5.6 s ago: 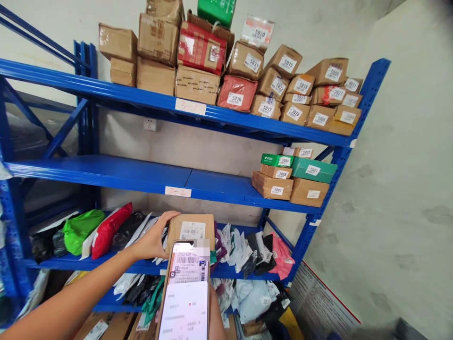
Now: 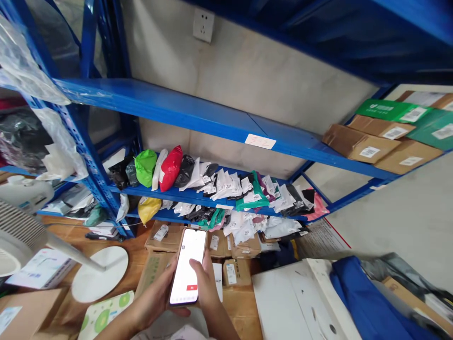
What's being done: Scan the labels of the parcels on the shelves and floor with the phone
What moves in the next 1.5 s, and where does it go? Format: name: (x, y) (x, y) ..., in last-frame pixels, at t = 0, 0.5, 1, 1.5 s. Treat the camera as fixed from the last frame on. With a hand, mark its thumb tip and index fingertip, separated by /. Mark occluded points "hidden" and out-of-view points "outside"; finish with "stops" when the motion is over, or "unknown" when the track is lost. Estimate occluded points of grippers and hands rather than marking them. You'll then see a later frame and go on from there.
left hand: (179, 261)/(187, 255) (179, 261)/(180, 249) (176, 258)/(177, 248) (173, 268)/(184, 242)
right hand: (191, 260)/(193, 243) (192, 266)/(191, 247) (194, 268)/(189, 248) (193, 275)/(188, 245)

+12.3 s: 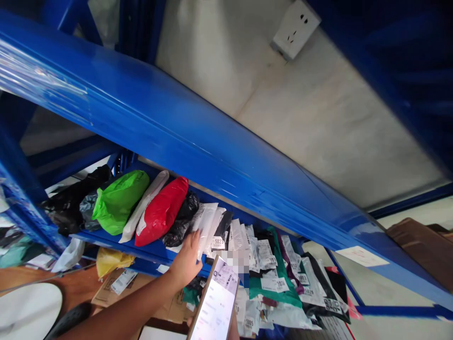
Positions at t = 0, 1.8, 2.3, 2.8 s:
smartphone: (216, 304) (193, 229) (197, 242) (224, 286)
flat white mailer parcel: (202, 225) (210, 216) (208, 221) (205, 226)
left hand: (193, 254)/(200, 230) (194, 256)/(200, 253) unknown
right hand: (224, 289)/(210, 269) (207, 225)/(198, 218) (196, 263)/(204, 229) (222, 302)/(234, 273)

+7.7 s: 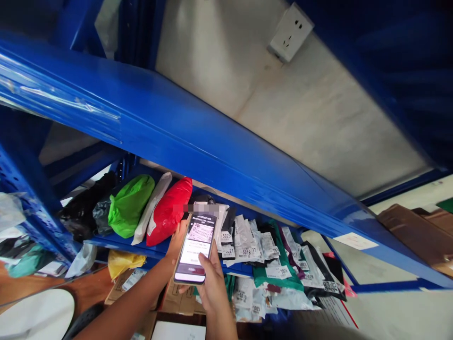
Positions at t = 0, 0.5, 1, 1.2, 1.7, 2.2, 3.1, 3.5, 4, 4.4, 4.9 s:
smartphone: (196, 247) (185, 262) (198, 271) (214, 276) (218, 277) (212, 274) (202, 282) (199, 294) (194, 301) (189, 303) (186, 307)
right hand: (197, 253)/(206, 231) (184, 279)/(200, 248) (191, 292)/(211, 258) (206, 290)/(226, 264) (213, 291)/(230, 264) (208, 283)/(227, 261) (204, 283)/(213, 259) (211, 278)/(209, 266) (213, 268)/(201, 263) (205, 276)/(197, 272) (203, 270)/(193, 268)

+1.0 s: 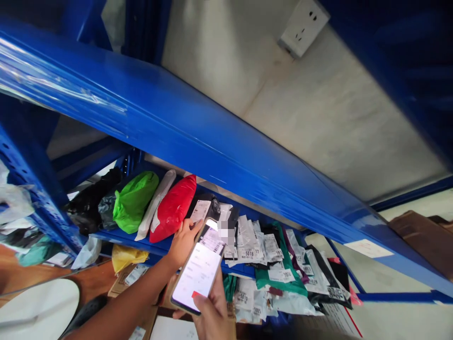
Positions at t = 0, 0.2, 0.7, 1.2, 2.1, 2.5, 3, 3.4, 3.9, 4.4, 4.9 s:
smartphone: (200, 270) (217, 275) (221, 277) (215, 274) (204, 281) (201, 294) (196, 300) (191, 302) (188, 305) stops
right hand: (194, 291)/(214, 257) (208, 290)/(229, 264) (216, 291)/(233, 264) (211, 282)/(230, 261) (206, 282)/(215, 258) (214, 278)/(212, 265) (216, 267)/(203, 262) (208, 275)/(199, 270) (205, 269)/(195, 266) (204, 269)/(193, 269) (206, 269)/(190, 267)

